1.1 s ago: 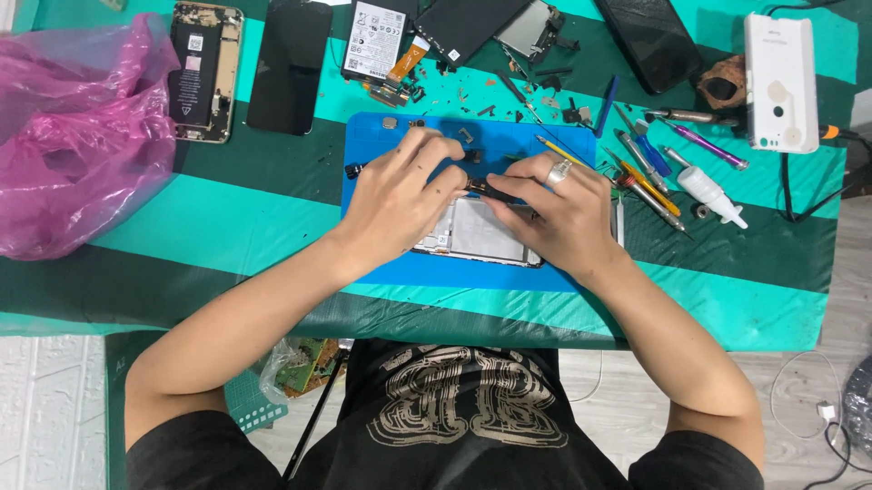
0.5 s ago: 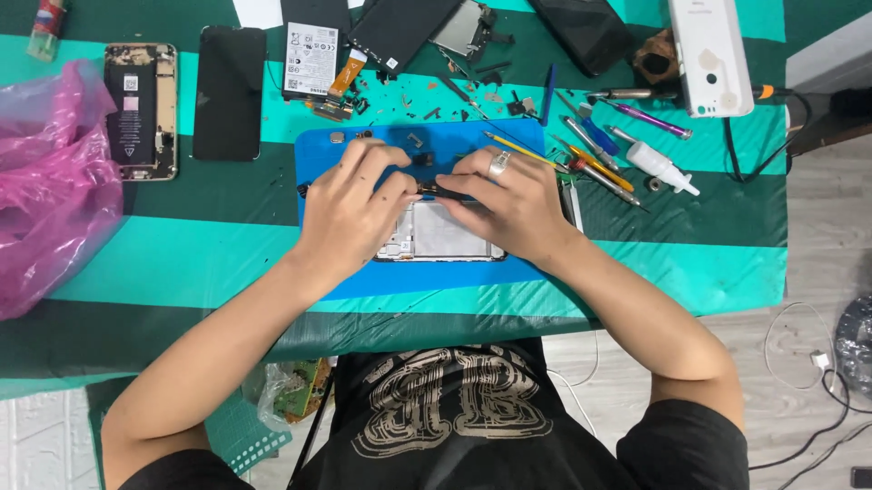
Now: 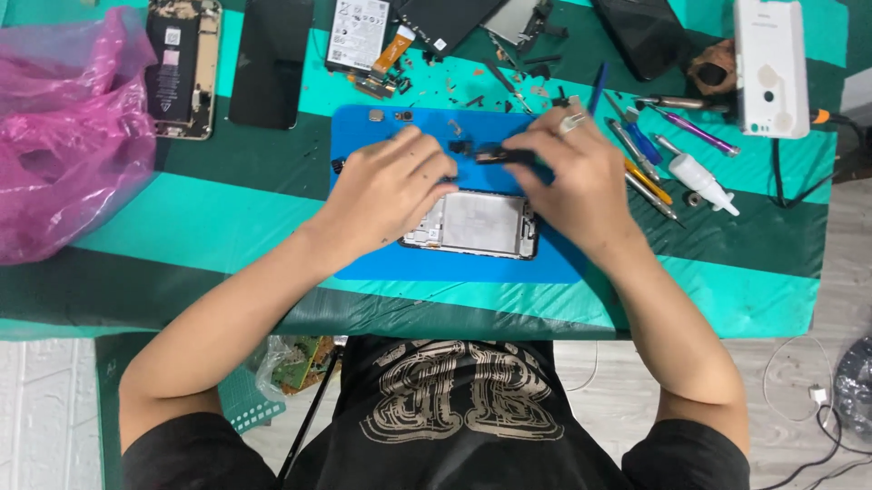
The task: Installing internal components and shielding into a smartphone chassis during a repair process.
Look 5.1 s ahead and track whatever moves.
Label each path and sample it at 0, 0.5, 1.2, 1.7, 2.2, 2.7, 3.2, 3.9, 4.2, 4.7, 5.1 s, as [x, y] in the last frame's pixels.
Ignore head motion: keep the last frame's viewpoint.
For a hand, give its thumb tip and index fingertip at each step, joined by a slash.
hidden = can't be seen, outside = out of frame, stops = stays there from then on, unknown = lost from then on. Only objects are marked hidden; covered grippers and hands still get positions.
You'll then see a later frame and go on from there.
blue phone motherboard: hidden hidden [556, 196] [566, 203] [562, 197] [571, 206] [495, 193] [492, 200] [491, 200] [452, 137] [458, 133]
left hand: [455, 171]/[443, 178] [409, 139]/[411, 149] [442, 159]/[432, 160] [454, 166]/[443, 159] [467, 183]/[464, 177] [465, 192]/[468, 171] [481, 222]/[487, 160] [466, 230]/[467, 168] [467, 228]/[463, 167] [441, 176]/[417, 113] [442, 169]/[422, 108]
right hand: [505, 158]/[502, 146] [507, 168]/[518, 117] [579, 172]/[576, 170] [562, 229]/[548, 194] [563, 229]/[551, 177] [567, 237]/[553, 183] [488, 222]/[504, 169] [499, 219]/[534, 171] [497, 216]/[532, 167] [586, 120]/[589, 122] [582, 208]/[614, 192]

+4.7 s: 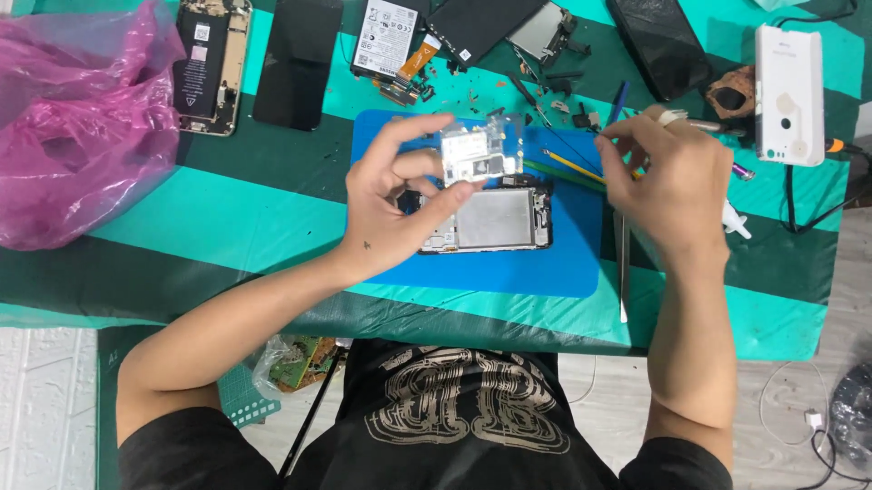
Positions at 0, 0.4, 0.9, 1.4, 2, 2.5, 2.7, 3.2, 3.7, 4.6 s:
blue phone motherboard: [481, 150] [485, 146] [487, 150] [494, 163] [498, 170] [507, 181] stops
metal tweezers: [624, 264] [624, 264] [631, 242] [602, 203] [598, 205] [595, 206] [592, 211] [583, 215] [571, 223] [573, 219]
left hand: [466, 187]/[447, 124] [467, 180]/[451, 120] [469, 182]/[454, 122] [476, 187]/[469, 130] [475, 193]/[474, 138] [481, 205]/[485, 160] [485, 211]/[491, 168] stops
right hand: [606, 138]/[609, 140] [597, 224]/[628, 210] [618, 199]/[623, 187] [577, 173]/[640, 86] [548, 183]/[548, 179] [543, 189]/[517, 187] [532, 195]/[516, 199] stops

